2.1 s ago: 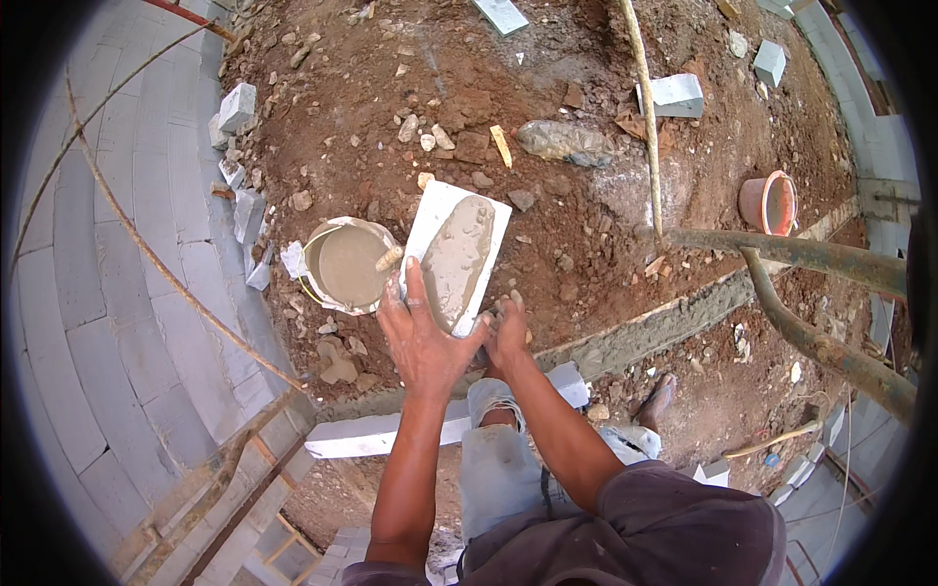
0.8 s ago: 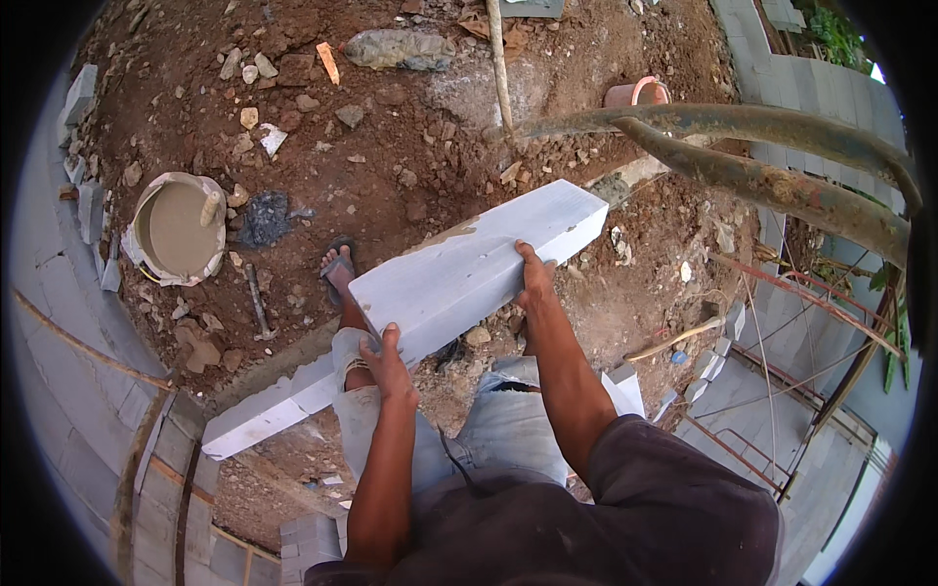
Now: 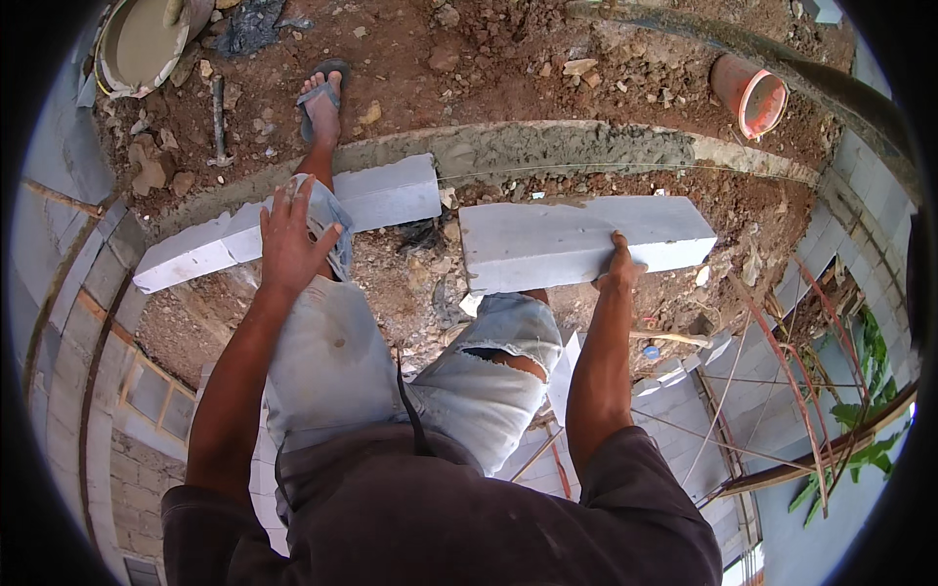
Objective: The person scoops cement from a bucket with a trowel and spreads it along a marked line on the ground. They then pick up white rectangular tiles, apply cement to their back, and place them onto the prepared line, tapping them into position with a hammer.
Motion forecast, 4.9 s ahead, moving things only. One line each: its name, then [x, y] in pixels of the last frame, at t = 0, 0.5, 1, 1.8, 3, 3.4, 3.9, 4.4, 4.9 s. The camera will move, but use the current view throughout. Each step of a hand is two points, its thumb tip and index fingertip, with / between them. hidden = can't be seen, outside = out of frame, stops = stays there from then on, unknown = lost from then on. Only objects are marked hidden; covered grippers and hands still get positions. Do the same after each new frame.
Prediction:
white rectangular block: [583, 242] [552, 196] [546, 183] [540, 176] [538, 175] [541, 171] [558, 171] stops
claw hammer: [218, 123] [218, 123] [218, 123] [218, 123] [218, 123] [218, 123] [218, 123] [217, 130] [189, 149]
left hand: [331, 226]/[304, 176] [335, 224]/[315, 181] [331, 221]/[316, 183] [333, 220]/[317, 185] [328, 224]/[310, 189] [334, 217]/[311, 183] [338, 205]/[316, 176] [302, 210]/[287, 188] [211, 189]/[244, 176]
right hand: [612, 232]/[638, 260] [574, 187]/[610, 217] [569, 171]/[603, 204] [567, 164]/[596, 202] [535, 189]/[539, 215] [535, 185]/[542, 212] [420, 124]/[434, 96] [235, 97]/[233, 93] [236, 152]/[251, 125]

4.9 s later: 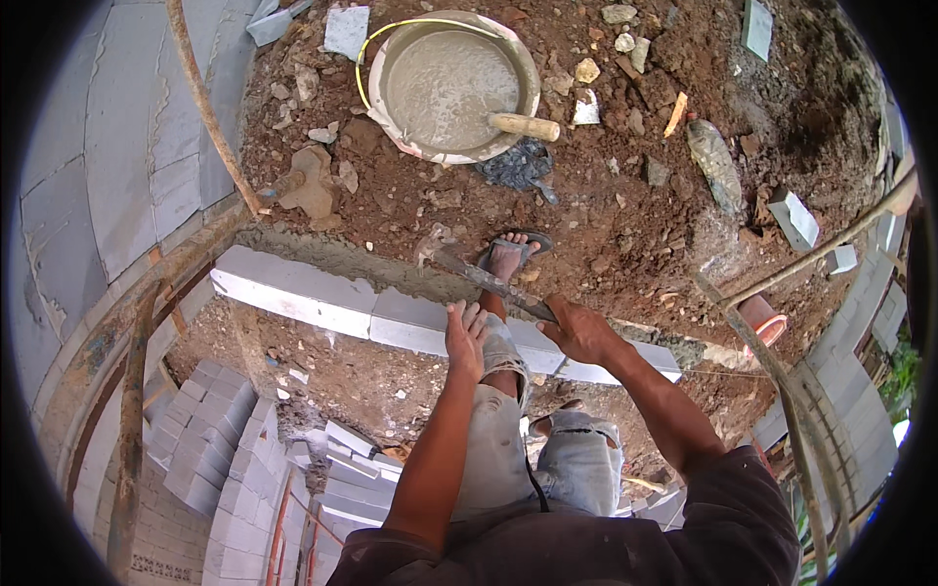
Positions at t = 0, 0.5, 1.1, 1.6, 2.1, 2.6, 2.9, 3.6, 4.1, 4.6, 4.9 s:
claw hammer: [481, 278] [558, 372] outside outside [544, 476] [352, 403] [353, 401] [355, 396] [332, 474] [521, 389] [527, 377]
left hand: [451, 304]/[466, 299] [558, 326]/[560, 342] [652, 585]/[640, 573] outside [639, 444]/[647, 423] [678, 364]/[688, 371] [664, 368]/[664, 368] [651, 423]/[661, 415] [640, 343]/[642, 324] [594, 361]/[600, 331] [595, 363]/[597, 336]
right hand: [543, 328]/[549, 305] [596, 408]/[618, 395] [494, 497]/[478, 486] [554, 569]/[575, 555] [527, 486]/[526, 480] [356, 417]/[349, 419] [361, 411]/[353, 414] [357, 416]/[348, 417] [384, 431]/[369, 423] [522, 389]/[517, 383] [528, 380]/[516, 374]

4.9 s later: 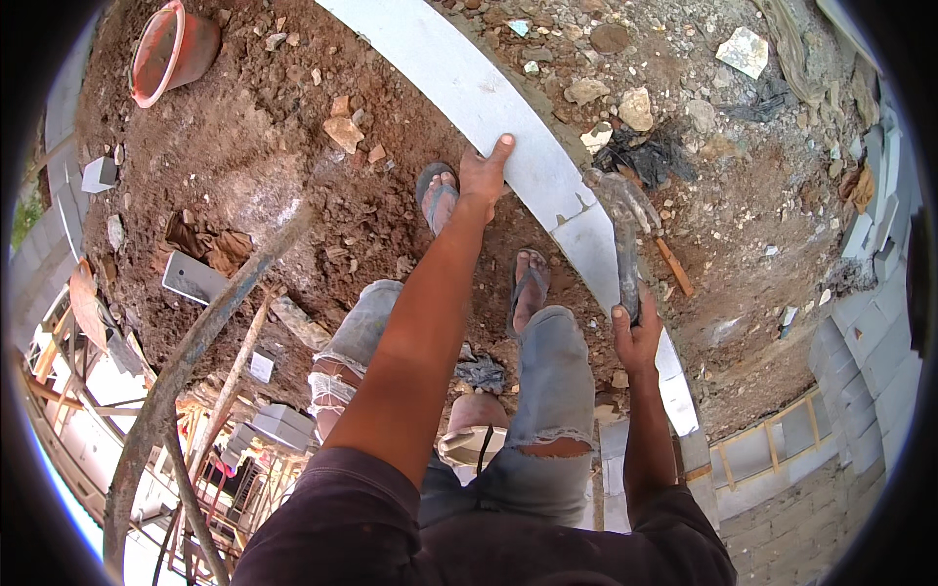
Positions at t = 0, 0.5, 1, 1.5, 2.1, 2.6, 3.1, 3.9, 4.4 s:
claw hammer: [627, 256] [597, 243] [542, 285] [518, 249] [540, 93] [438, 49] [442, 11] [425, 21] [422, 15]
left hand: [514, 133]/[491, 143] [507, 133]/[482, 138] [513, 107]/[498, 116] [509, 106]/[498, 114] [532, 124]/[503, 116] [524, 124]/[474, 103] [477, 73]/[428, 63] stops
right hand: [614, 308]/[631, 283] [617, 303]/[629, 271] [575, 347]/[591, 327] [531, 294]/[546, 280] [516, 172]/[544, 128] [461, 111]/[484, 76] [455, 83]/[485, 49] [443, 82]/[467, 47] [448, 58]/[473, 28]

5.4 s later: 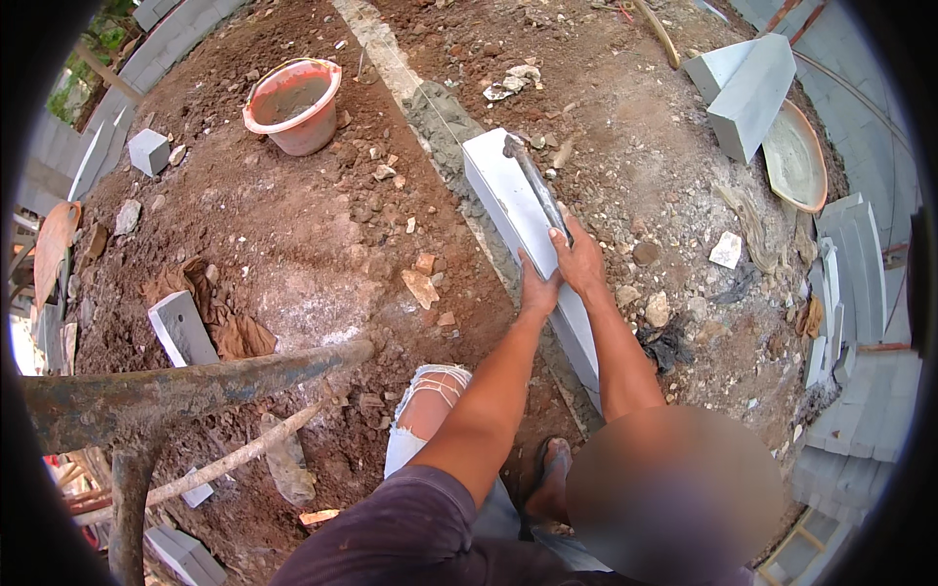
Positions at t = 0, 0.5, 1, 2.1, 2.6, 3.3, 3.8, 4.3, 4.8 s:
claw hammer: [536, 186] [613, 327] [633, 354] [639, 383] [616, 389] [631, 394] [627, 392] [616, 399] [628, 266]
left hand: [564, 267]/[517, 249] [524, 227]/[488, 197] [539, 241]/[499, 230] [578, 298]/[547, 292] [580, 299]/[538, 290] [585, 300]/[540, 289] [582, 306]/[538, 292] stops
right hand: [553, 226]/[562, 206] [612, 379]/[622, 358] [615, 401]/[628, 379] [617, 439]/[635, 419] [604, 434]/[617, 421] [615, 442]/[631, 426] [622, 439]/[633, 425] [607, 445]/[619, 431] [619, 319]/[626, 297]

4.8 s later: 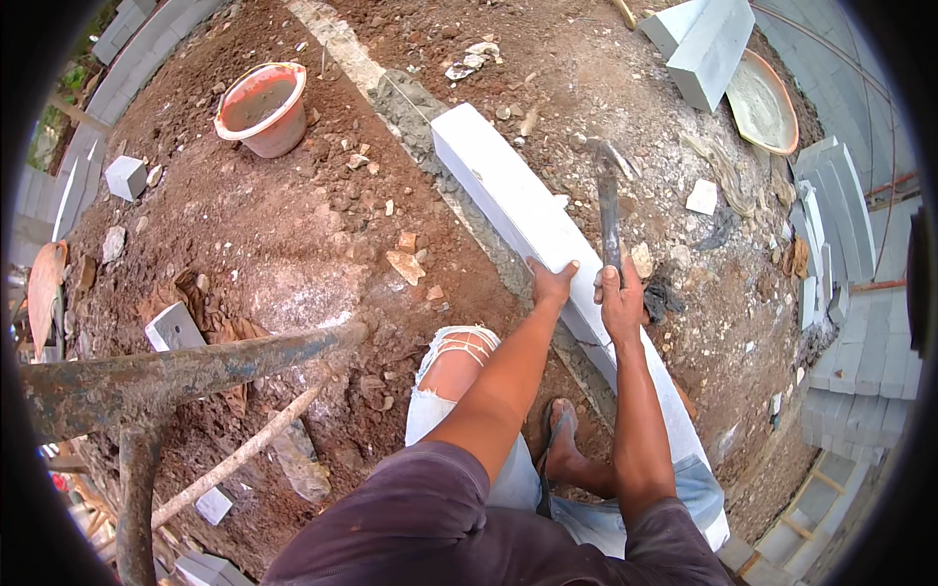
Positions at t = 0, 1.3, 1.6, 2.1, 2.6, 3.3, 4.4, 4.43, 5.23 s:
claw hammer: [608, 215] [579, 244] [569, 222] [568, 185] [548, 175] [518, 163] [582, 307] [585, 301] [610, 344]
left hand: [575, 263]/[522, 258] [574, 261]/[519, 256] [576, 258]/[520, 251] [559, 245]/[514, 239] [551, 229]/[503, 223] [544, 229]/[498, 223] [525, 216]/[486, 215] [531, 222]/[497, 223] [559, 253]/[529, 254]
right hand: [606, 266]/[610, 246] [599, 288]/[605, 273] [589, 266]/[596, 254] [582, 234]/[586, 217] [565, 219]/[570, 199] [539, 200]/[546, 189] [580, 360]/[591, 339] [583, 362]/[595, 340] [598, 390]/[615, 373]

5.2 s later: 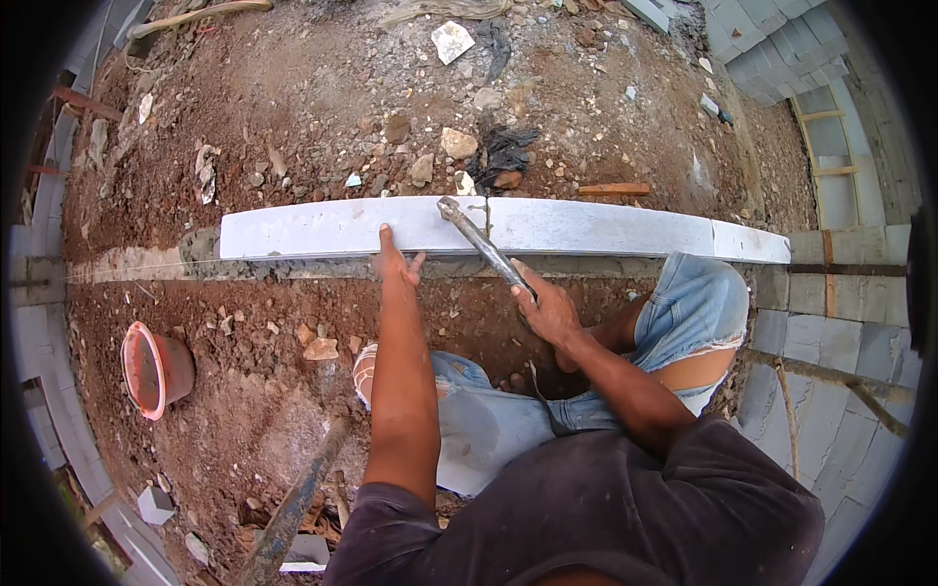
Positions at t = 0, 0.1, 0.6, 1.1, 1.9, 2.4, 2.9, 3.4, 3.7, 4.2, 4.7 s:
claw hammer: [484, 245] [483, 233] [580, 229] [533, 264] [468, 240] [454, 220] [410, 218] [460, 201] [448, 206] [484, 173] [412, 101]
left hand: [382, 225]/[375, 245] [400, 226]/[366, 247] [522, 279]/[522, 238] [478, 227]/[459, 189] [373, 218]/[334, 206] [369, 220]/[326, 217] [362, 226]/[318, 229] [350, 227]/[293, 238] [344, 232]/[291, 257] [376, 292]/[333, 310] [426, 376]/[375, 394]
right hand: [515, 287]/[516, 258] [527, 280]/[529, 254] [595, 282]/[595, 260] [555, 311]/[560, 288] [507, 285]/[506, 254] [490, 260]/[488, 235] [449, 248]/[445, 223] [495, 226]/[486, 205] [494, 224]/[485, 203] [554, 202]/[526, 174] [446, 99]/[432, 91]

